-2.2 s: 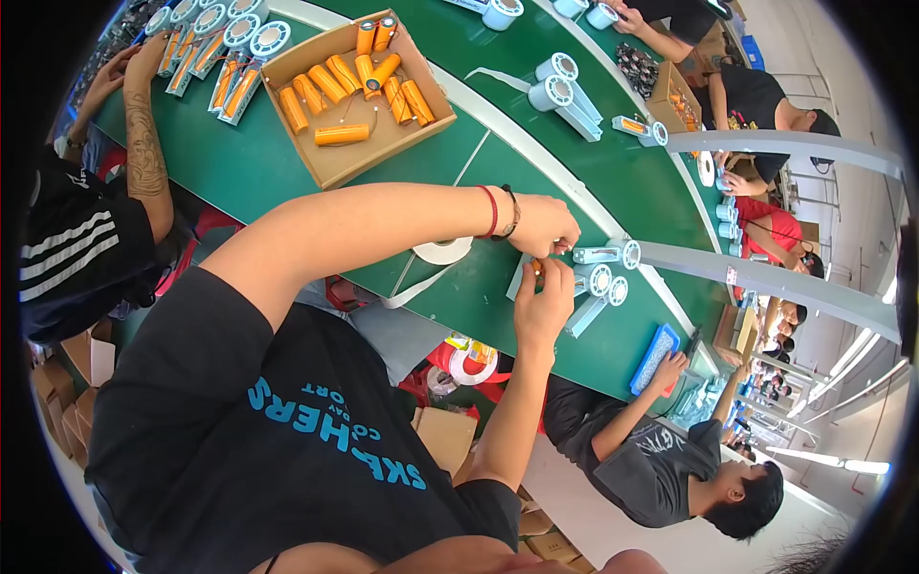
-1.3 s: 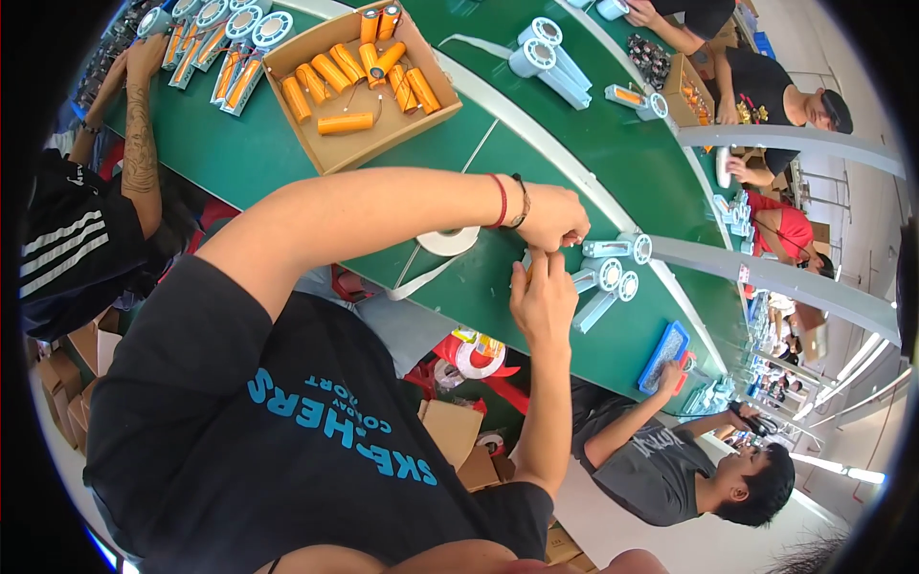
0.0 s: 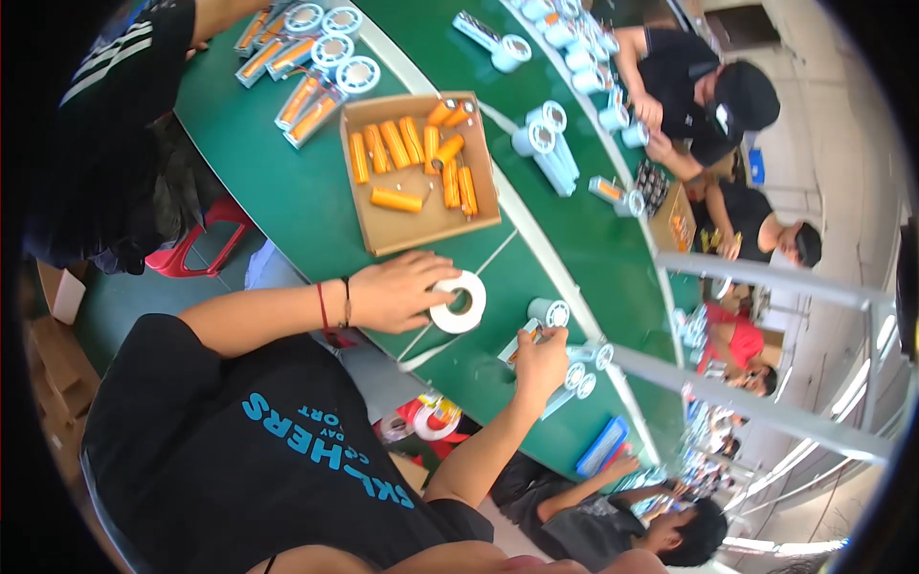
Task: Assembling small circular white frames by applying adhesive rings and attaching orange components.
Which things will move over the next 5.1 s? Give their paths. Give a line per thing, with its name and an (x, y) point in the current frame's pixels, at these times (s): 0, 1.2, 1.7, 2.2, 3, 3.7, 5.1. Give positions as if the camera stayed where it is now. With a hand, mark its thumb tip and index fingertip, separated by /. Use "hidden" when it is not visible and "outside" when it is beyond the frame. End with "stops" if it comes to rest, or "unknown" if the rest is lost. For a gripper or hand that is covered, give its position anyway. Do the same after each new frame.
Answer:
white tape roll: (457, 301) (449, 293) (467, 298) (459, 279) (443, 281) hidden hidden
light blue fan housing: (536, 327) (526, 116) stops
orange battery: (523, 346) (525, 137) stops
pair of light blue fan housings: (547, 145) (537, 284) (549, 330) stops
shallow cardboard box: (419, 171) (419, 171) (419, 171) (419, 171) (433, 167) (448, 172) (468, 171)
left hand: (429, 316)/(447, 298) (421, 323)/(433, 308) (440, 339)/(449, 311) (441, 317)/(446, 287) (448, 330)/(457, 307) (451, 332)/(467, 311) (462, 331)/(474, 313)
right hand: (524, 332)/(547, 333) (522, 319)/(531, 323) (475, 342)/(479, 334) (417, 376)/(425, 383) (422, 131)/(457, 93) (370, 154)/(425, 116) (398, 147)/(447, 120)

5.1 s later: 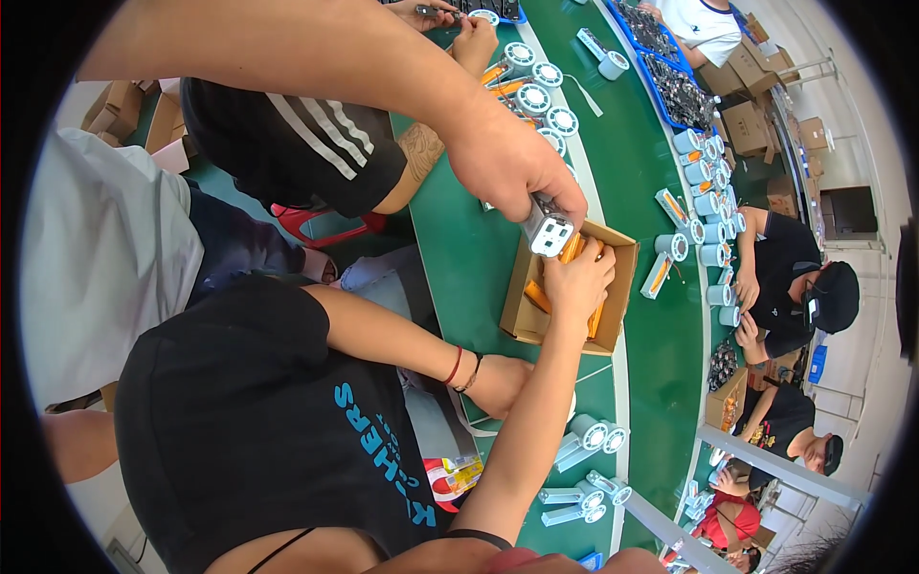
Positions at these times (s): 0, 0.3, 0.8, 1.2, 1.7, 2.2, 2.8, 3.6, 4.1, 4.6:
bunch of orange batteries: (573, 253) (581, 264) (586, 272) (588, 278) (581, 290) (581, 300) (594, 305) (609, 315) (592, 311) (600, 314)
left hand: (526, 417)/(543, 407) (535, 427)/(551, 416) (537, 429)/(552, 420) (545, 433)/(560, 424) (545, 435)/(561, 425) (549, 442)/(565, 430) (551, 444)/(568, 433) stops
right hand: (550, 246)/(595, 242) (554, 257)/(600, 253) (560, 265)/(605, 259) (563, 273)/(606, 264) (566, 284)/(614, 271) (574, 288)/(603, 281) (575, 303)/(607, 286) (592, 309)/(622, 288) (579, 307)/(603, 283) (582, 308)/(608, 285)

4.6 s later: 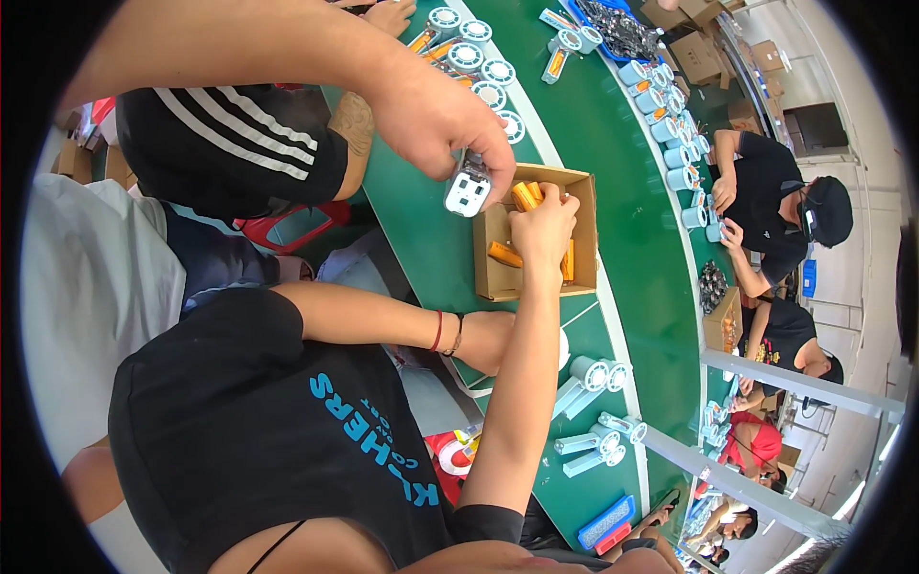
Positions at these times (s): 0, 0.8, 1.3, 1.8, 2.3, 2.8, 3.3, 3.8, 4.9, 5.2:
white tape roll: (557, 349) (537, 337) (534, 346) (533, 350) (530, 357) (528, 359) (528, 349) (509, 357) (512, 347) (513, 349)
light blue fan housing: (625, 426) (625, 426) (625, 426) (625, 426) (625, 426) (615, 428) (602, 375) (563, 354) stops
orange battery: (505, 255) (505, 255) (505, 255) (505, 255) (505, 255) (505, 255) (505, 255) (505, 255) (569, 368) (563, 383)
bunch of orange batteries: (528, 197) (587, 234) (634, 463) (606, 478) (599, 465) (592, 471) stops
left hand: (521, 369)/(537, 356) (514, 375)/(528, 361) (506, 368)/(522, 354) (504, 379)/(520, 364) (505, 380)/(521, 366) (503, 382)/(519, 368) (501, 381)/(515, 360) (482, 381)/(502, 365) (481, 370)/(503, 357) (480, 369)/(502, 357)
right hand: (519, 214)/(544, 187) (573, 235)/(587, 209) (622, 485)/(645, 466) (593, 474)/(607, 477) (589, 456)/(606, 459) (630, 433)/(639, 443) (600, 363)/(637, 354) (544, 304)/(557, 280) (593, 379)/(599, 353) (596, 380)/(593, 363)

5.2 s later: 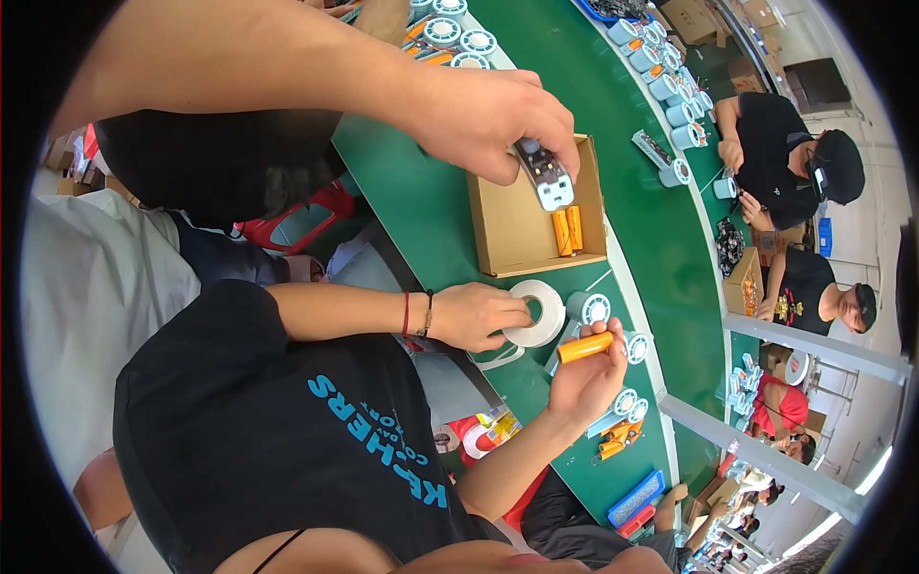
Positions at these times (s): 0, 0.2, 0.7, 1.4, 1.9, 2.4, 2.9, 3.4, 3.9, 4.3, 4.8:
white tape roll: (533, 313) (533, 315) (528, 311) (540, 325) (544, 335) (544, 318) (538, 324) (553, 338) (545, 348) (530, 373) (503, 428)
orange battery: (586, 346) (586, 364) (547, 343) (546, 353) (554, 362) (583, 373) (561, 360) (574, 375) (572, 379) (574, 393) (624, 395)
left hand: (500, 335)/(522, 322) (507, 338)/(525, 319) (516, 347)/(518, 321) (518, 360)/(534, 332) (522, 369)/(540, 338) (506, 346)/(534, 331) (501, 340)/(523, 335) (514, 351)/(529, 347) (514, 372)/(520, 363) (518, 408)/(508, 382) (496, 423)/(481, 397)
right hand: (619, 341)/(615, 324) (619, 347)/(609, 340) (571, 336)/(569, 325) (578, 345)/(568, 340) (593, 352)/(579, 349) (634, 364)/(615, 361) (592, 317)/(590, 330) (600, 347)/(600, 350) (604, 361)/(608, 366) (610, 376)/(612, 388) (643, 398)/(639, 410)

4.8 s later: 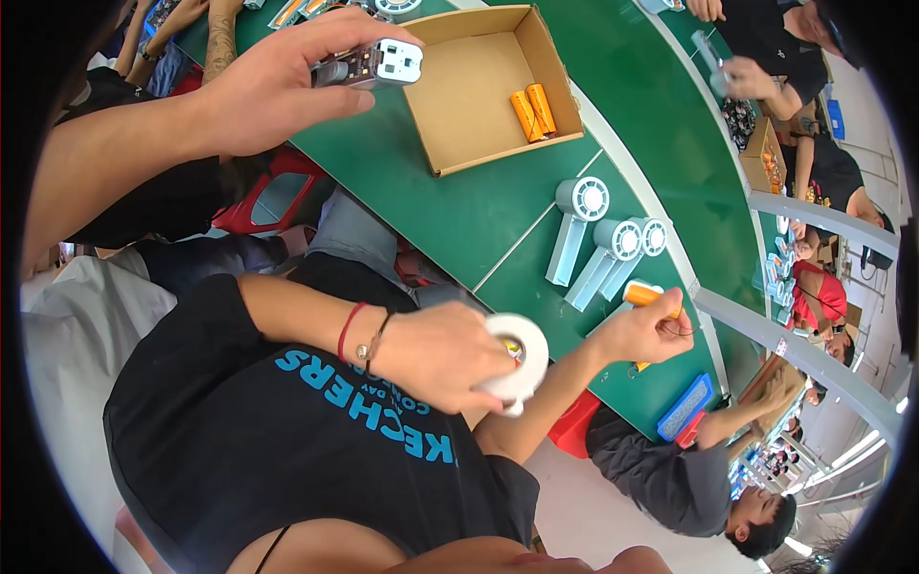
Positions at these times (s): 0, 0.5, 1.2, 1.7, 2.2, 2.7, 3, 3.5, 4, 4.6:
white tape roll: (510, 357) (501, 243) stops
light blue fan housing: (576, 221) (574, 237) (566, 247) (562, 243) (556, 249) stops
orange battery: (648, 297) (600, 318) (597, 286) (579, 270) (572, 258) (570, 257) (569, 253) (568, 253) (567, 253) (560, 265)
left hand: (500, 354)/(478, 326) (558, 237)/(561, 231) (567, 223)/(577, 223) (575, 223)/(577, 222) (581, 224)/(582, 226) (571, 226)/(579, 229) (581, 225)/(584, 227) (575, 228)/(581, 226) stops
right hand: (671, 300)/(668, 314) (630, 308)/(626, 302) (606, 282)/(626, 273) (577, 266)/(605, 256) (563, 257)/(583, 246) (564, 259)/(582, 246) (570, 253)/(584, 239) (571, 252)/(574, 237) (569, 255)/(572, 239) (570, 265)/(575, 242)

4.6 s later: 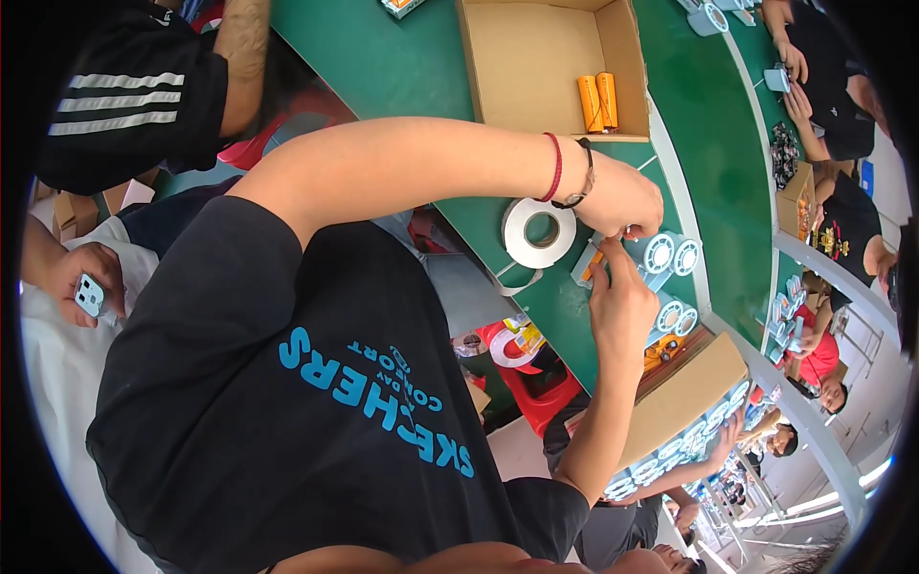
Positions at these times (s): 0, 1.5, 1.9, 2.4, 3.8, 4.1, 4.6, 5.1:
white tape roll: (538, 230) (538, 230) (538, 230) (538, 230) (584, 231) (597, 246) (594, 197) (587, 237)
light blue fan housing: (593, 255) (632, 257) (650, 278) (649, 271) (716, 87) stops
orange battery: (592, 267) (634, 258) (659, 273) (654, 263) (718, 107) stops
left hand: (611, 233)/(616, 228) (625, 222)/(634, 227) (647, 239)/(664, 255) (652, 240)/(669, 250) (545, 264)/(563, 241) (557, 276)/(583, 257) (563, 237)/(579, 207) (550, 273)/(569, 248)
right hand: (599, 266)/(609, 245) (592, 285)/(633, 272) (617, 292)/(674, 292) (617, 300)/(665, 298) (589, 287)/(596, 272) (574, 294)/(572, 295) (610, 347)/(609, 344) (658, 331)/(649, 340)

